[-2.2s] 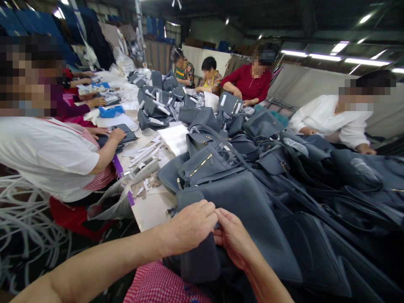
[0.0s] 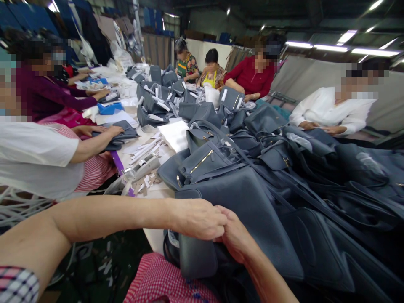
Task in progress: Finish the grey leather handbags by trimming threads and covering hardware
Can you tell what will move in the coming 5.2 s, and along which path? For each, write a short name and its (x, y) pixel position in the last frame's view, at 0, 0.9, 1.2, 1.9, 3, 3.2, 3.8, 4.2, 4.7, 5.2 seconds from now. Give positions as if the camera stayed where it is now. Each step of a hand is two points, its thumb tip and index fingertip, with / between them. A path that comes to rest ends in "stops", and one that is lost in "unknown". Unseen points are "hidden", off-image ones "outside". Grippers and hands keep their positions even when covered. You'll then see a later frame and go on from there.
grey leather flap bag with gold clasp: (239, 227) (236, 227) (234, 227) (232, 224) (233, 226) (233, 225) (235, 224) (234, 226) (234, 230) (231, 230)
left hand: (219, 234)/(210, 240) (203, 223)/(196, 228) (199, 221)/(194, 226) (198, 212)/(200, 215) (200, 216)/(199, 216) (199, 213)/(199, 217) (197, 212)/(199, 214) (201, 210)/(201, 213) (202, 215)/(201, 216) (183, 223)/(185, 230)
right hand: (208, 219)/(210, 219) (205, 207)/(206, 218) (204, 206)/(205, 218) (198, 212)/(206, 211) (202, 212)/(206, 212) (203, 211)/(207, 212) (203, 211)/(207, 211) (200, 212)/(208, 215) (199, 216)/(208, 213) (196, 218)/(204, 215)

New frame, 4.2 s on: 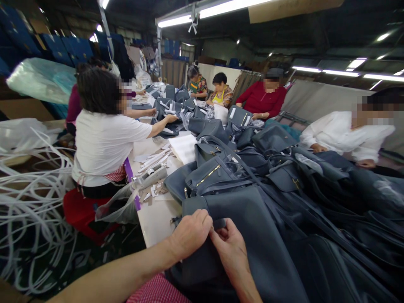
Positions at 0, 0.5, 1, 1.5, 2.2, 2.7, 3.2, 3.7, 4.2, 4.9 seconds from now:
grey leather flap bag with gold clasp: (241, 247) (241, 252) (238, 251) (235, 247) (236, 248) (228, 242) (228, 248) (229, 253) (227, 250) (226, 248)
left hand: (207, 226)/(207, 229) (208, 231)/(207, 232) (190, 236)/(192, 243) (138, 240)/(150, 237) (178, 239)/(180, 248) (165, 228)/(173, 216) (187, 238)/(187, 225) (197, 232)/(196, 229) (195, 230)/(196, 226) (192, 224)/(195, 219)
right hand: (207, 227)/(215, 231) (206, 231)/(214, 230) (202, 233)/(210, 231) (202, 237)/(208, 229) (203, 238)/(207, 235) (170, 268)/(168, 266) (223, 236)/(225, 238) (221, 247)/(222, 253) (212, 243)/(214, 253) (166, 290)/outside

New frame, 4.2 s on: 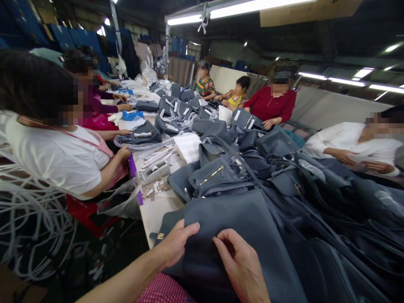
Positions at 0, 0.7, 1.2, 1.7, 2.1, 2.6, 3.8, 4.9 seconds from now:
grey leather flap bag with gold clasp: (230, 246) (229, 244) (226, 231) (237, 234) (235, 235) (234, 235) (236, 237) (234, 238)
left hand: (200, 225)/(200, 222) (197, 219)/(198, 215) (189, 194)/(189, 195) (206, 218)/(210, 222) (204, 226)/(211, 228) (210, 223)/(211, 231) (211, 227)/(213, 236) (212, 231)/(207, 237)
right hand: (216, 239)/(217, 248) (171, 280)/(181, 294) unknown

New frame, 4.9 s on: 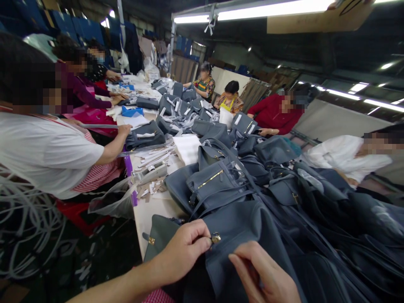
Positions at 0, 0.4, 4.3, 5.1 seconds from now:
left hand: (211, 243)/(205, 249) (211, 254)/(208, 258) unknown
right hand: (234, 257)/(230, 259) (224, 248)/(220, 261) unknown

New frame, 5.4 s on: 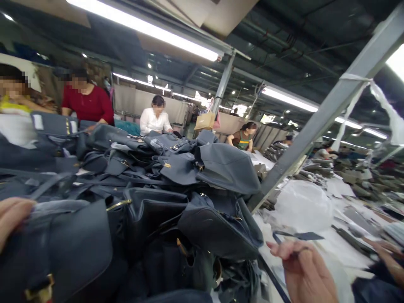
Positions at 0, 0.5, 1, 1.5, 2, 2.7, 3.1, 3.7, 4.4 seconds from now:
grey leather flap bag with gold clasp: hidden outside outside outside outside outside (14, 290) outside outside
short grey leather strap: (295, 237) (138, 219) (116, 226) (88, 236) (54, 247) (64, 236) outside (36, 266) (26, 282)
right hand: (300, 249)/(292, 252) (147, 225)/(144, 240) (13, 302)/outside (34, 294)/outside (63, 249)/(58, 259) (48, 247)/(64, 259) outside/(20, 260) outside/(11, 302) (16, 287)/(46, 254)

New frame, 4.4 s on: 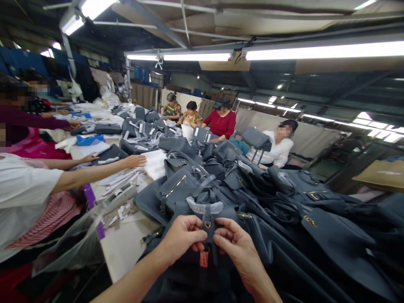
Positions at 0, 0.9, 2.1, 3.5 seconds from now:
grey leather flap bag with gold clasp: (205, 257) (203, 251) (206, 247) (208, 246)
short grey leather strap: (210, 233) (207, 229) (207, 227) (203, 243)
left hand: (208, 236)/(206, 232) (203, 237)/(204, 234) (207, 240)/(206, 227) (208, 225)/(206, 229)
right hand: (212, 235)/(215, 222) (211, 235)/(215, 226) (207, 233)/(215, 231) unknown

